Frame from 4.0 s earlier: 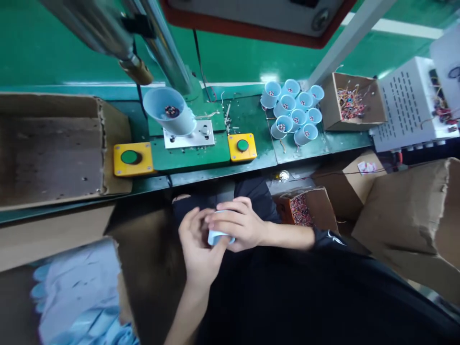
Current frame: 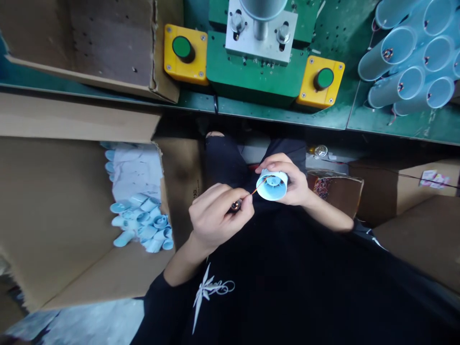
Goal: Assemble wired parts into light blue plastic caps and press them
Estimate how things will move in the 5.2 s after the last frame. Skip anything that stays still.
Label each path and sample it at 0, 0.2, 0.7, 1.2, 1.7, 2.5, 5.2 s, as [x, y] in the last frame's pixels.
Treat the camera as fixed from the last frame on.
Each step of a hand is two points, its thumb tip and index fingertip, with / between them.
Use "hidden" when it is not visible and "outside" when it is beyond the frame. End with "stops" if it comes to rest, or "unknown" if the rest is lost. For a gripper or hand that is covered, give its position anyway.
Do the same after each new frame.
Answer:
light blue plastic cap: [272, 185] [272, 184] [265, 188] [267, 186] [263, 185] [260, 186] hidden
small wired part: [238, 204] [236, 208] [246, 206] [242, 196] [254, 190] [246, 195] hidden
left hand: [245, 193]/[247, 201] [242, 195]/[244, 204] [252, 197]/[254, 205] [251, 188]/[251, 194] [257, 187]/[254, 188] [250, 187]/[247, 195] [162, 201]/[163, 200]
right hand: [262, 198]/[266, 171] [262, 196]/[266, 169] [258, 198]/[258, 175] [257, 197]/[258, 173] [255, 193]/[252, 172] [252, 196]/[249, 175] unknown

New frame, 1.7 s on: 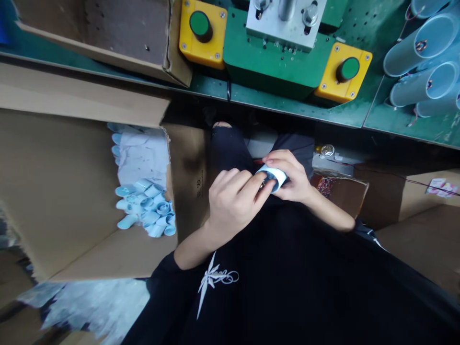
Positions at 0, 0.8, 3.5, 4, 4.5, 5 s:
light blue plastic cap: [272, 178] [269, 180] hidden hidden [395, 96] [395, 96]
light blue plastic cap: hidden hidden hidden hidden [184, 198] [272, 176]
small wired part: [263, 183] [254, 188] hidden hidden hidden [397, 96]
small wired part: hidden hidden hidden hidden [160, 179] [236, 169]
left hand: [267, 180]/[263, 181] [259, 180]/[255, 188] [166, 188]/[167, 187] [178, 144]/[180, 144] [142, 173]/[158, 179] [234, 166]/[238, 161]

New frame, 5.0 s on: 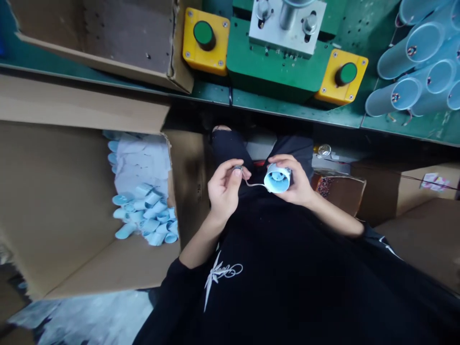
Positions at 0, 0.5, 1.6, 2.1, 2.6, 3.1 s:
small wired part: [241, 172] [248, 180] [249, 187] [259, 186] [269, 184] [265, 184]
left hand: [240, 169]/[242, 165] [251, 180]/[251, 175] [252, 183]/[253, 186] [263, 184]/[268, 182] [264, 186]/[267, 181] [271, 186]/[261, 165]
right hand: [269, 190]/[273, 168] [266, 186]/[270, 163] [262, 186]/[262, 167] [260, 188]/[258, 170] stops

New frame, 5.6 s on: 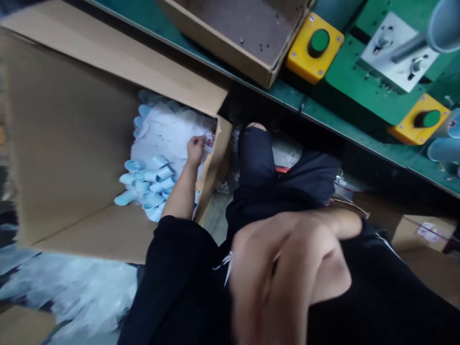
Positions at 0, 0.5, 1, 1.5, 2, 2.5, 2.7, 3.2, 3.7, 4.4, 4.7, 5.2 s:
light blue plastic cap: hidden hidden hidden [274, 180] [343, 237] [343, 237] [337, 235] [352, 210] [364, 212] [346, 203] [342, 203] [332, 196]
small wired part: hidden hidden hidden [258, 190] [301, 204] [331, 215] [327, 211] [369, 220] [360, 213] hidden hidden hidden
left hand: [207, 137]/[203, 141] [190, 145]/[181, 139] [176, 165]/[156, 165] [250, 186]/[238, 165] [310, 212]/[326, 188] [297, 207]/[291, 215] [301, 203]/[299, 212] [323, 210]/[326, 217] [328, 203]/[330, 209] [333, 204]/[334, 201] [334, 203]/[327, 202] [331, 199]/[330, 196]

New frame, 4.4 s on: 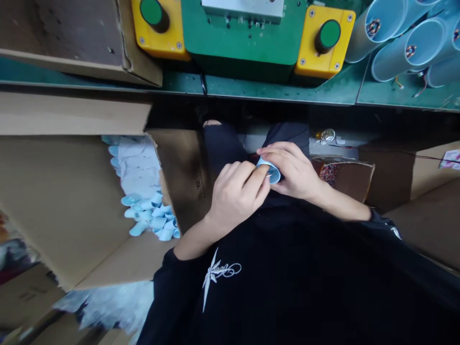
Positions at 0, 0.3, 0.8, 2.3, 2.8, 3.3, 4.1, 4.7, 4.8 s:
light blue plastic cap: [269, 171] [268, 171] [266, 166] hidden hidden hidden [384, 54] stops
light blue plastic cap: hidden hidden hidden hidden hidden hidden [254, 197] [261, 206] [272, 195]
small wired part: hidden hidden hidden hidden hidden hidden [228, 195] [235, 183] [231, 194]
left hand: [264, 175]/[267, 171] [264, 174]/[262, 175] [264, 170]/[265, 167] [170, 174]/[171, 174] [136, 184]/[147, 187] [158, 193]/[157, 195] [222, 175]/[216, 139] [240, 169]/[244, 163] [238, 167]/[243, 160]
right hand: [259, 182]/[257, 159] [258, 181]/[254, 161] [259, 170]/[253, 151] unknown

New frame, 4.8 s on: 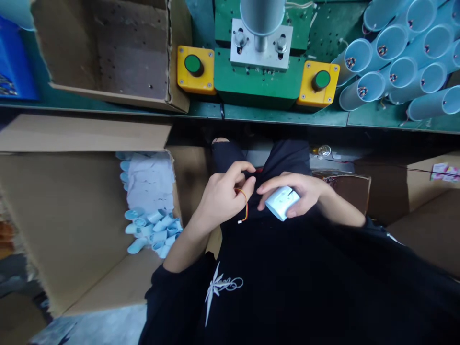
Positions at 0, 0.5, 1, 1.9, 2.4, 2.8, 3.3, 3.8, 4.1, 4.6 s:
light blue plastic cap: [282, 201] [312, 192] [315, 193] [288, 176] [285, 178] [284, 179] [279, 181] [274, 175] [269, 181] [302, 171]
small wired part: [244, 202] [280, 188] [264, 182] [279, 195] [279, 196] [278, 197] [279, 183] [289, 177] [294, 174] [302, 170]
left hand: [250, 178]/[254, 172] [252, 190]/[257, 189] [259, 182]/[264, 185] [274, 211]/[278, 201] [271, 206]/[276, 203] [267, 209]/[274, 204] [274, 193]/[282, 185] [274, 171]/[274, 173] [283, 174]/[273, 154] [290, 162]/[288, 152]
right hand: [288, 226]/[252, 198] [341, 202]/[301, 191] [337, 197]/[300, 192] [285, 196]/[274, 166] [282, 195]/[271, 169] [283, 192]/[270, 170] [280, 190]/[264, 172] [272, 185]/[263, 165] [263, 189]/[258, 172] [280, 180]/[293, 156]

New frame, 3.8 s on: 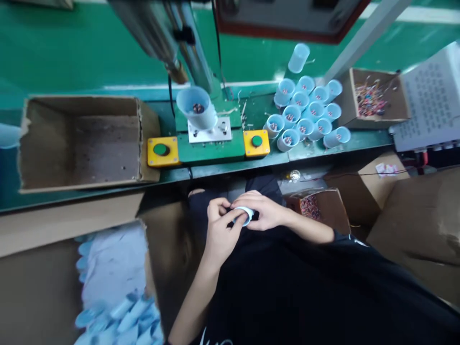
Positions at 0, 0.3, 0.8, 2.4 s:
light blue plastic cap: [243, 216] [241, 221] [267, 204] hidden
small wired part: [255, 214] [260, 210] [267, 203] hidden
left hand: [242, 212]/[243, 214] [250, 213]/[240, 196] [255, 200]/[255, 190] [158, 231]/[160, 232]
right hand: [244, 225]/[231, 209] [239, 230]/[230, 216] [250, 218]/[257, 194] unknown

